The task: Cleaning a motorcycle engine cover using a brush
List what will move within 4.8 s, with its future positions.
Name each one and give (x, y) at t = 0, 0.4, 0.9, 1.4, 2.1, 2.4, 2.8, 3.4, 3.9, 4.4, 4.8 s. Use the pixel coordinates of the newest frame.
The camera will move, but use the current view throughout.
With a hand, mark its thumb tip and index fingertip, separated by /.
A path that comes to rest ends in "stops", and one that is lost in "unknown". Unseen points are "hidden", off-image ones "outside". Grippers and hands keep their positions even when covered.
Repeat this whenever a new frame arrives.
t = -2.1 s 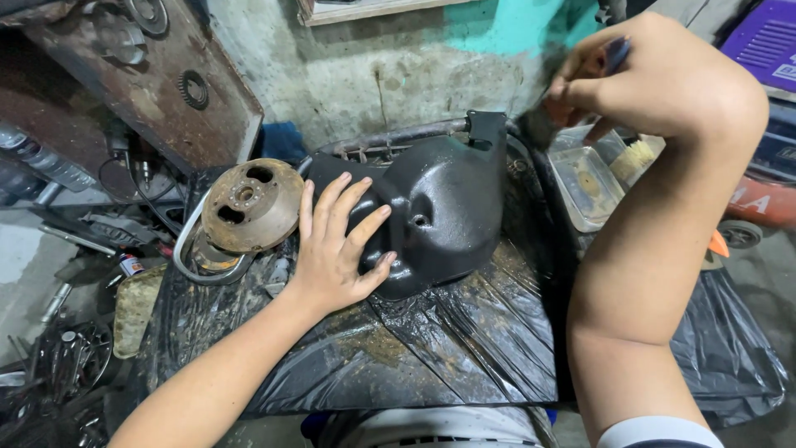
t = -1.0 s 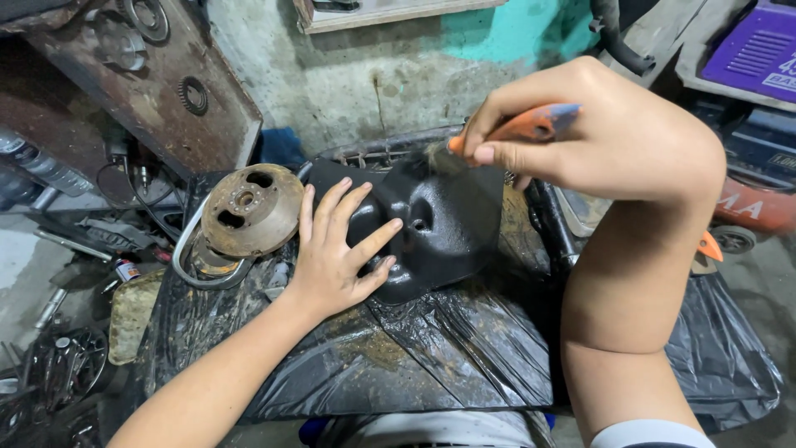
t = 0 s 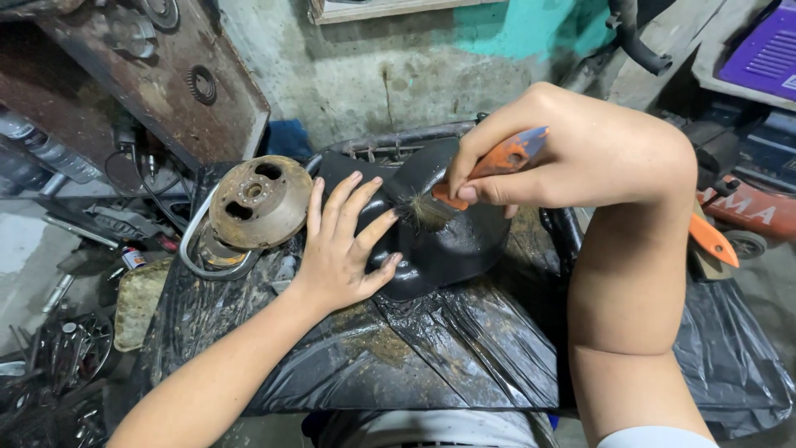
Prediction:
orange paintbrush with blue-tipped handle: (479, 177) (486, 184) (482, 183) (496, 124) (445, 170) (468, 146) (534, 106) (549, 93) (546, 78) (541, 103) (541, 130)
left hand: (400, 254)/(394, 214) (400, 253)/(390, 216) (400, 251)/(408, 228) (399, 251)/(413, 229) stops
right hand: (470, 197)/(458, 200) (481, 209)/(467, 214) (479, 215)/(456, 215) (481, 154)/(467, 155) (431, 202)/(418, 195) (454, 155)/(445, 160) (529, 103)/(518, 112) (543, 87)/(527, 90) (530, 82)/(522, 80) (515, 104)/(510, 114) (526, 126)/(529, 145)

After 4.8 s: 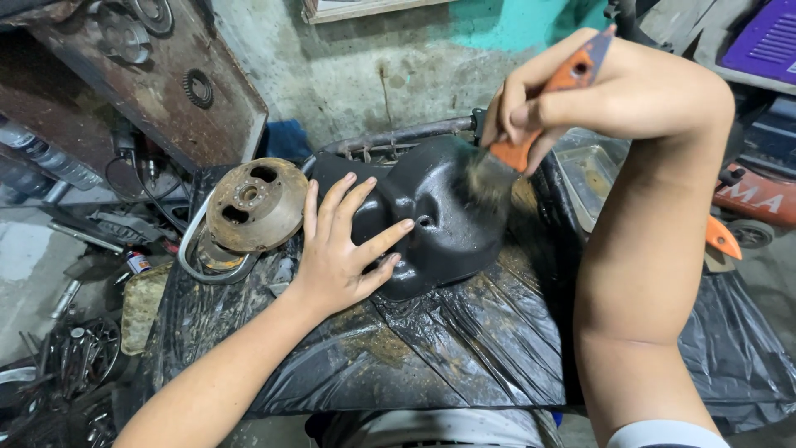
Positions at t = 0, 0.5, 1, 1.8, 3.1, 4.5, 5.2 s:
orange paintbrush with blue-tipped handle: (532, 124) (550, 126) (525, 130) (472, 80) (564, 100) (537, 113) (517, 149)
left hand: (396, 250)/(407, 222) (396, 250)/(407, 222) (396, 251)/(405, 222) (382, 236)/(328, 172) (386, 245)/(345, 176) (386, 244)/(347, 178) (376, 238)/(347, 182)
right hand: (517, 121)/(520, 140) (530, 122)/(528, 135) (491, 120)/(509, 152) (445, 70)/(457, 85) (549, 86)/(558, 121) (501, 100)/(514, 143) (483, 157)/(492, 183)

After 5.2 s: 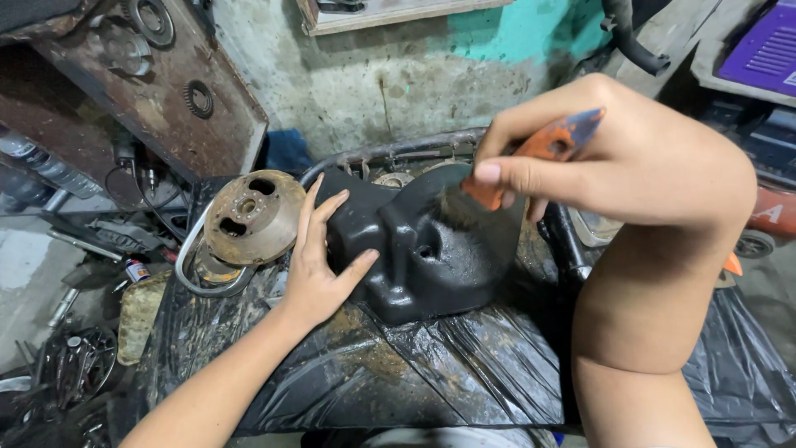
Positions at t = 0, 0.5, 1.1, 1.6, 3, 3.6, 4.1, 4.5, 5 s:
orange paintbrush with blue-tipped handle: (512, 171) (409, 233) (367, 263) (404, 231) (404, 216) (395, 169) (449, 254) (432, 180) (430, 117)
black motorcycle engine cover: (424, 246) (422, 264) (431, 238) (426, 264) (429, 252) (432, 246) (420, 246) (429, 248) (432, 246)
left hand: (373, 252)/(345, 197) (333, 252)/(348, 196) (393, 301)/(349, 196) (394, 300)/(349, 196) (391, 278)/(332, 191) (390, 293)/(310, 215) (392, 286)/(309, 220) (392, 285)/(317, 213) (391, 291)/(320, 210)
right hand: (479, 178)/(488, 203) (385, 269)/(389, 265) (369, 283)/(380, 284) (376, 264)/(389, 259) (386, 243)/(383, 232) (372, 204)/(353, 179) (438, 277)/(430, 283) (417, 198)/(417, 189) (403, 141)/(406, 128)

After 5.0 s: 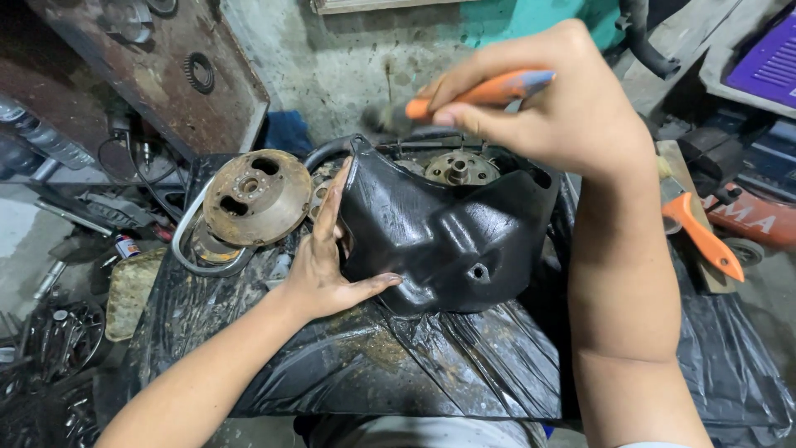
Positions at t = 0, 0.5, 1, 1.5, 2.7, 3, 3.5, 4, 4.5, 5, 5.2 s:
orange paintbrush with blue-tipped handle: (458, 101) (489, 146) (482, 118) (439, 131) (590, 218) (577, 256) (565, 289) (607, 202) (599, 220) (591, 227) (590, 230)
black motorcycle engine cover: (443, 236) (441, 234) (437, 232) (424, 222) (414, 228) (416, 228) (429, 218) (425, 210) stops
left hand: (396, 279)/(333, 192) (392, 270)/(334, 188) (395, 263)/(351, 178) (376, 238)/(319, 174) (309, 187)/(309, 167) (356, 221)/(302, 169) (346, 202)/(334, 170) (343, 203)/(344, 169) stops
right hand: (428, 124)/(431, 111) (468, 164)/(465, 164) (444, 101)/(465, 115) (401, 141)/(409, 145) (575, 190)/(566, 198) (553, 234)/(537, 237) (563, 277)/(533, 269) (599, 175)/(576, 189) (594, 195)/(574, 204) (570, 209)/(567, 208) (572, 202)/(563, 209)

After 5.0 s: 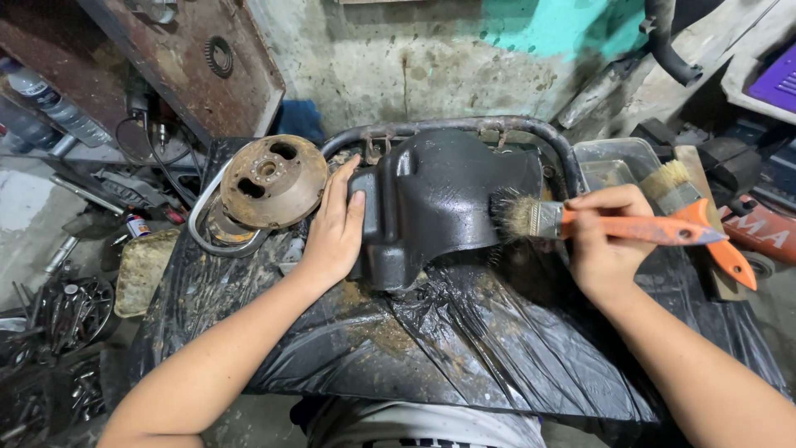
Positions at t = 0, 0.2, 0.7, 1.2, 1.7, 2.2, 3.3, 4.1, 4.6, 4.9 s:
orange paintbrush with blue-tipped handle: (603, 225) (602, 228) (601, 197) (612, 252) (624, 236) (614, 197) (608, 187) (606, 270) (585, 198) (588, 251)
left hand: (360, 192)/(357, 158) (358, 190)/(360, 155) (360, 188)/(361, 157) (366, 196)/(362, 166) (374, 205)/(365, 172) (376, 205)/(366, 169) stops
right hand: (584, 206)/(580, 205) (586, 199)/(576, 206) (576, 168)/(557, 166) (593, 226)/(554, 224) (601, 203)/(561, 211) (596, 166)/(566, 183) (585, 164)/(566, 188) (588, 251)/(534, 238) (563, 178)/(567, 208) (556, 211)/(535, 220)

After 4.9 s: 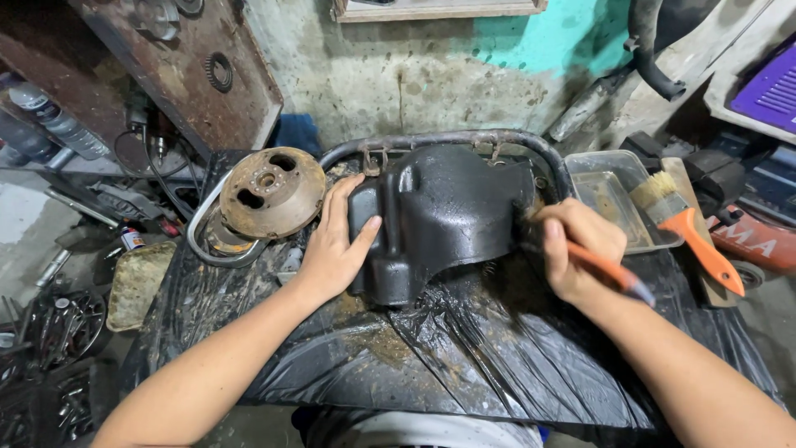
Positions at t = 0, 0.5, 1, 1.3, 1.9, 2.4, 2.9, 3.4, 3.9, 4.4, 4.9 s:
orange paintbrush with blue-tipped handle: (580, 256) (563, 293) (603, 230) (608, 228) (549, 291) (493, 308) (459, 342) (474, 324) (482, 324) (479, 312) (479, 310)
right hand: (549, 218)/(528, 228) (518, 268)/(508, 259) (584, 192)/(553, 205) (583, 188)/(553, 200) (506, 268)/(501, 254) (469, 301)/(464, 275) (435, 349)/(414, 326) (455, 323)/(434, 296) (461, 318)/(437, 299) (462, 314)/(442, 291) (464, 310)/(447, 285)

